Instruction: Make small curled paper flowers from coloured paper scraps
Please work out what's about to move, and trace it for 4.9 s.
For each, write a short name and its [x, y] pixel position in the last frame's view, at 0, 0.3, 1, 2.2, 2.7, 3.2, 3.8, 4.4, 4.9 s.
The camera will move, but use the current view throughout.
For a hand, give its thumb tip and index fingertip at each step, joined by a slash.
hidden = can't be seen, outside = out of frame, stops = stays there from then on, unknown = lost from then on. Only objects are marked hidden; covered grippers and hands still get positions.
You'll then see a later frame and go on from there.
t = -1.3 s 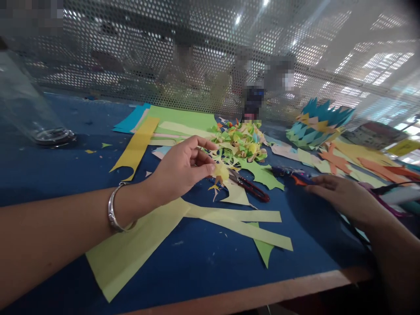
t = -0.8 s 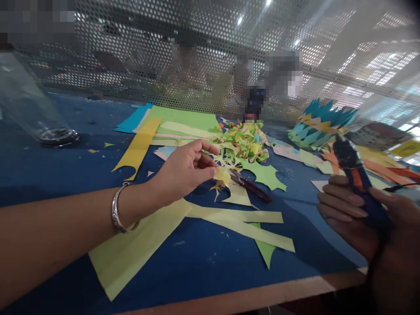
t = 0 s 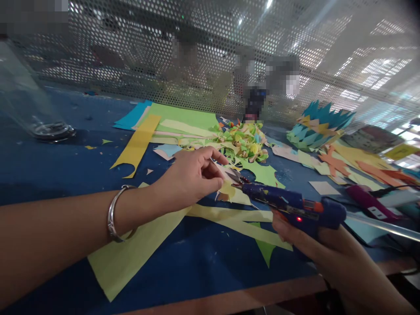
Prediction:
dark blue hot glue gun: [299, 210] [292, 212] [291, 214] [311, 175] [297, 168] [292, 169] [292, 169] [292, 169] hidden
small yellow paper flower piece: [226, 187] [227, 191] [227, 193] [227, 185] [228, 181] [229, 178] [229, 175] [225, 177] [214, 180]
left hand: [225, 183]/[227, 167] [225, 184]/[228, 169] [226, 185]/[230, 171] [229, 176]/[228, 173] [229, 177]/[226, 170] [230, 177]/[224, 167] [233, 173]/[228, 163] [226, 176]/[225, 168] [212, 175]/[212, 179]
right hand: [270, 225]/[268, 222] [266, 229]/[260, 215] [271, 227]/[256, 209] [298, 182]/[292, 193] [290, 173]/[300, 189] [240, 192]/[246, 199] [235, 183]/[238, 192] [229, 183]/[234, 191] [258, 156]/[258, 161]

